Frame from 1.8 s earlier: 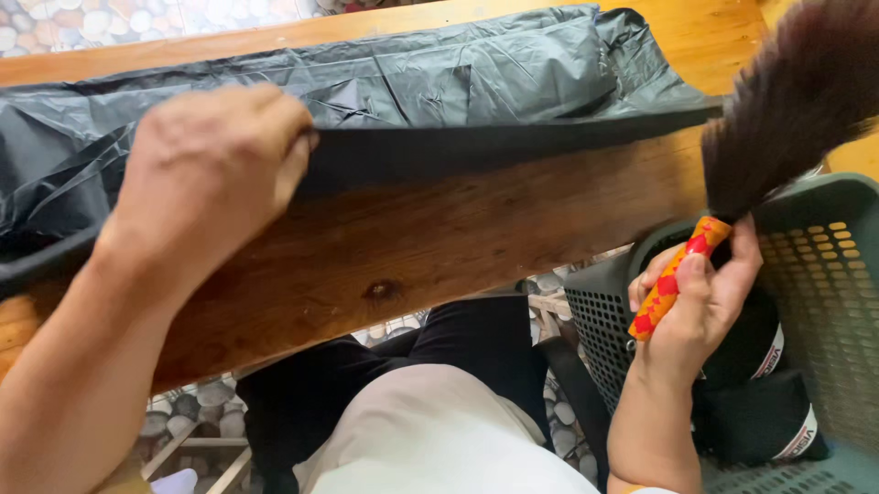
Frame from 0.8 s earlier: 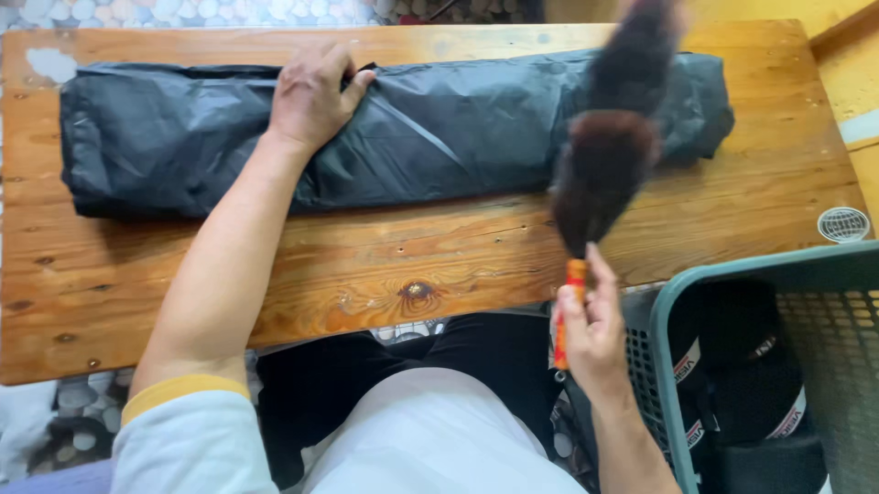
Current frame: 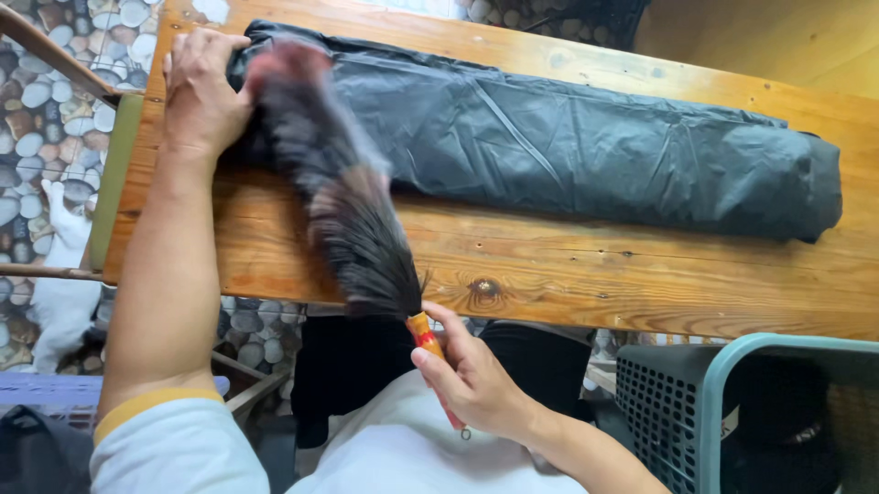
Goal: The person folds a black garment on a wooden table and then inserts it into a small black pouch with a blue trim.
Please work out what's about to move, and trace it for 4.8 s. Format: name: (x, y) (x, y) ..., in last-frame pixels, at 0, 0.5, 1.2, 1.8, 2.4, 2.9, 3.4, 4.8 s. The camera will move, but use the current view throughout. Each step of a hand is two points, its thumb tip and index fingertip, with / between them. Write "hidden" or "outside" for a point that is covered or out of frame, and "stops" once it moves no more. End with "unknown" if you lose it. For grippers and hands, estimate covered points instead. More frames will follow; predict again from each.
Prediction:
feather duster with orange handle: (357, 231) (401, 188) (876, 170) (872, 186) stops
left hand: (273, 63)/(247, 44) (259, 54)/(256, 46) (242, 51)/(239, 35) (494, 143)/(489, 85) (399, 108)/(378, 58) (351, 111)/(326, 61) (330, 98)/(313, 57) (322, 88)/(306, 47)
right hand: (421, 356)/(417, 311) (453, 320)/(445, 261) (848, 242)/(877, 226) (535, 172)/(544, 118) (725, 139)/(748, 114) (736, 158)/(750, 140) (743, 162)/(752, 137) (761, 162)/(760, 133)

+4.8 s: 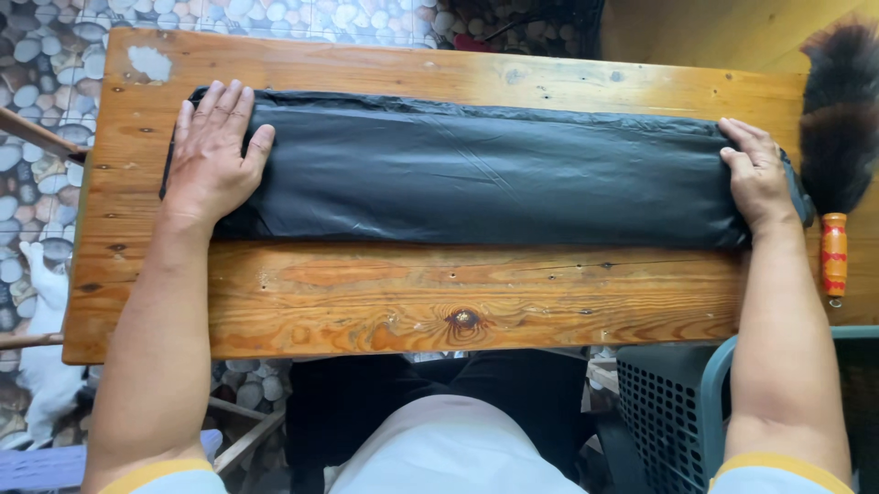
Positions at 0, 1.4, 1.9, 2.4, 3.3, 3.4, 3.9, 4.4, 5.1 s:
black garment: (481, 172) (485, 176) (477, 173) (472, 175) (498, 175) (498, 178) (544, 193) (550, 179) (551, 176)
left hand: (269, 131)/(249, 92) (255, 123)/(230, 87) (251, 123)/(226, 85) (200, 161)/(150, 174) (258, 193)/(194, 159) (271, 199)/(193, 147) (368, 240)/(320, 170) (359, 146)/(342, 110) (299, 153)/(273, 154)
right hand: (727, 151)/(722, 122) (370, 184)/(365, 143) (272, 181)/(273, 134) (272, 182)/(274, 135) (268, 178)/(279, 132) (273, 166)/(275, 130) (340, 131)/(341, 72) (360, 175)/(354, 146) (357, 189)/(352, 153)

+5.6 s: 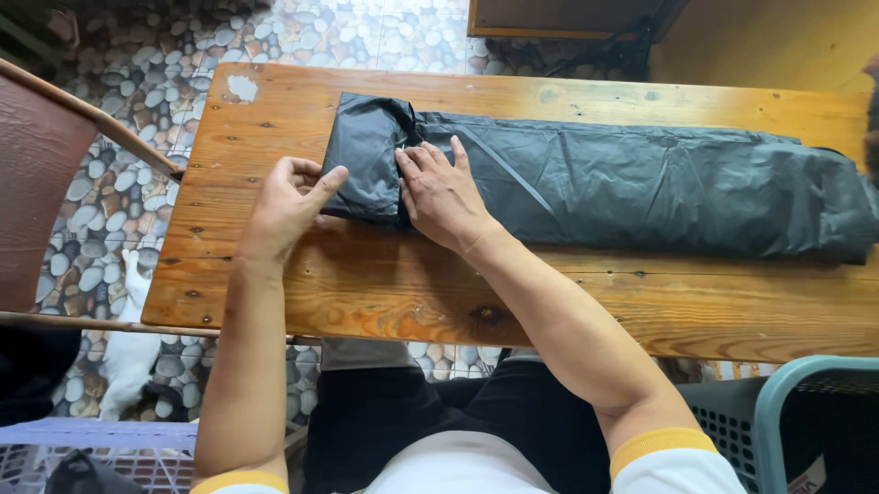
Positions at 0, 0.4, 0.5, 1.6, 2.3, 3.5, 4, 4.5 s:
black garment: (597, 185) (603, 188) (604, 188) (627, 191) (624, 194) (614, 191) (596, 185) (563, 170)
left hand: (344, 169)/(318, 171) (398, 184)/(355, 168) (399, 185)/(357, 168) (419, 223)/(406, 166) (429, 240)/(404, 164) (437, 185)/(440, 138) (472, 168)/(467, 134) (439, 159)/(430, 125)
right hand: (401, 184)/(398, 153) (409, 189)/(401, 147) (409, 189)/(401, 147) (438, 151)/(436, 144) (458, 129)/(468, 101) (456, 172)/(468, 140) (473, 166)/(477, 136) (491, 148)/(490, 135)

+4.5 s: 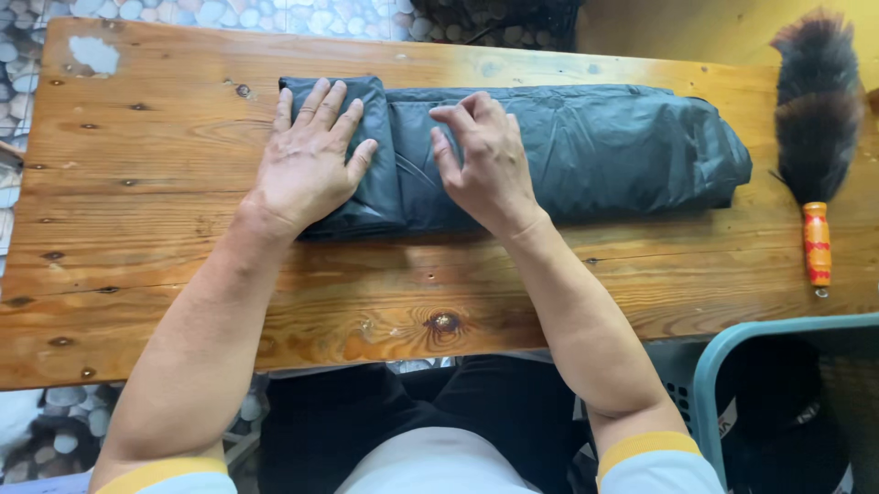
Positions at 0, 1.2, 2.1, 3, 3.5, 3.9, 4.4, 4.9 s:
black garment: (515, 155) (549, 148) (553, 152) (533, 165) (525, 168) (526, 169) (518, 169) (514, 161)
left hand: (374, 145)/(359, 102) (439, 193)/(422, 114) (424, 216)/(464, 152) (422, 157)/(413, 110) (421, 166)/(408, 113) (428, 165)/(412, 116) (459, 158)/(454, 110) (494, 168)/(478, 113)
right hand: (436, 134)/(433, 117) (438, 173)/(426, 143) (491, 97)/(495, 79) (430, 151)/(435, 108) (420, 159)/(430, 114) (424, 158)/(432, 119) (481, 114)/(485, 77) (604, 71)/(569, 66)

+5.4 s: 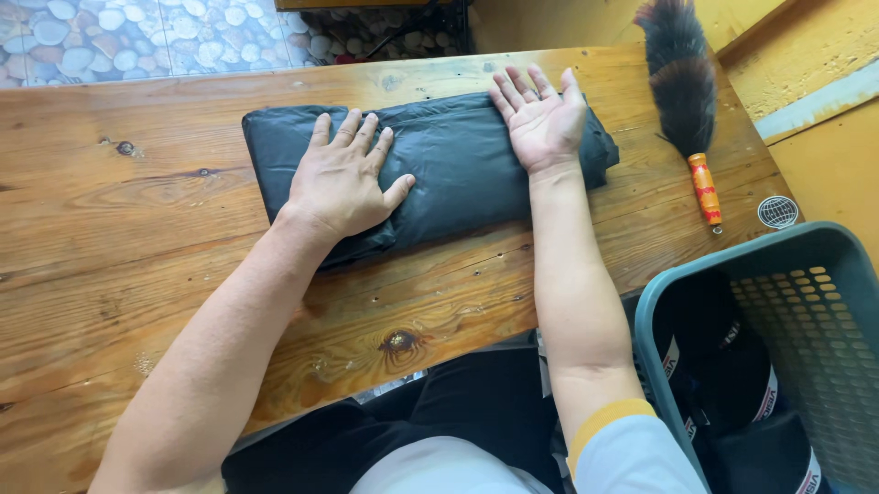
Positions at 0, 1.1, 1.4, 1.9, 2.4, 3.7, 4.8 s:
left hand: (415, 179)/(390, 129) (421, 179)/(394, 127) (444, 165)/(463, 122) (499, 170)/(495, 125) (500, 170)/(495, 126) (492, 160)/(484, 119) (483, 155)/(477, 119)
right hand: (568, 71)/(529, 65) (598, 97)/(547, 83) (597, 97)/(547, 82) (597, 98)/(547, 81) (653, 92)/(621, 70) (542, 198)/(546, 205) (498, 183)/(511, 187)

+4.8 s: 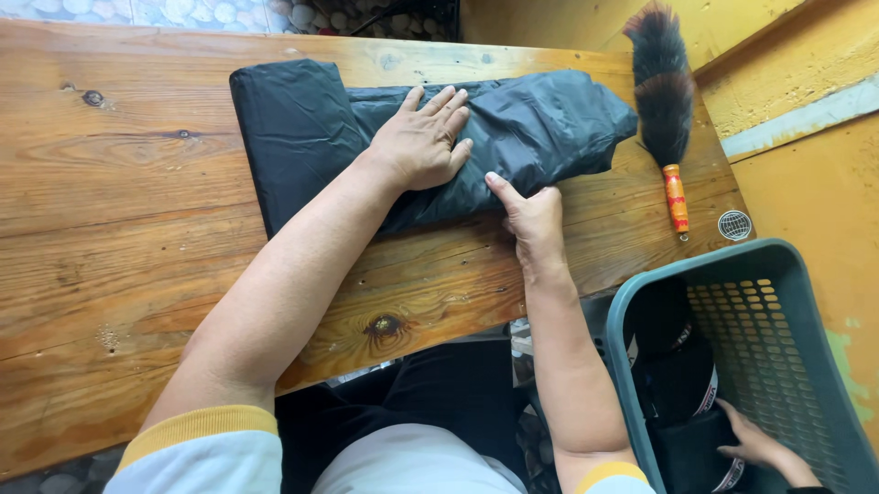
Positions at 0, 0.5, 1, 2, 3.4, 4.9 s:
black garment: (419, 151) (421, 150) (417, 153) (391, 152) (378, 158) (383, 159)
left hand: (473, 144)/(469, 108) (466, 144)/(459, 127) (461, 137)/(453, 122) (445, 111)/(454, 110) (395, 22)/(370, 30) (377, 244)/(389, 174)
right hand: (486, 173)/(499, 179) (489, 175)/(509, 165) (489, 165)/(495, 166) (493, 179)/(497, 137) (416, 146)/(403, 116) (464, 126)/(482, 78)

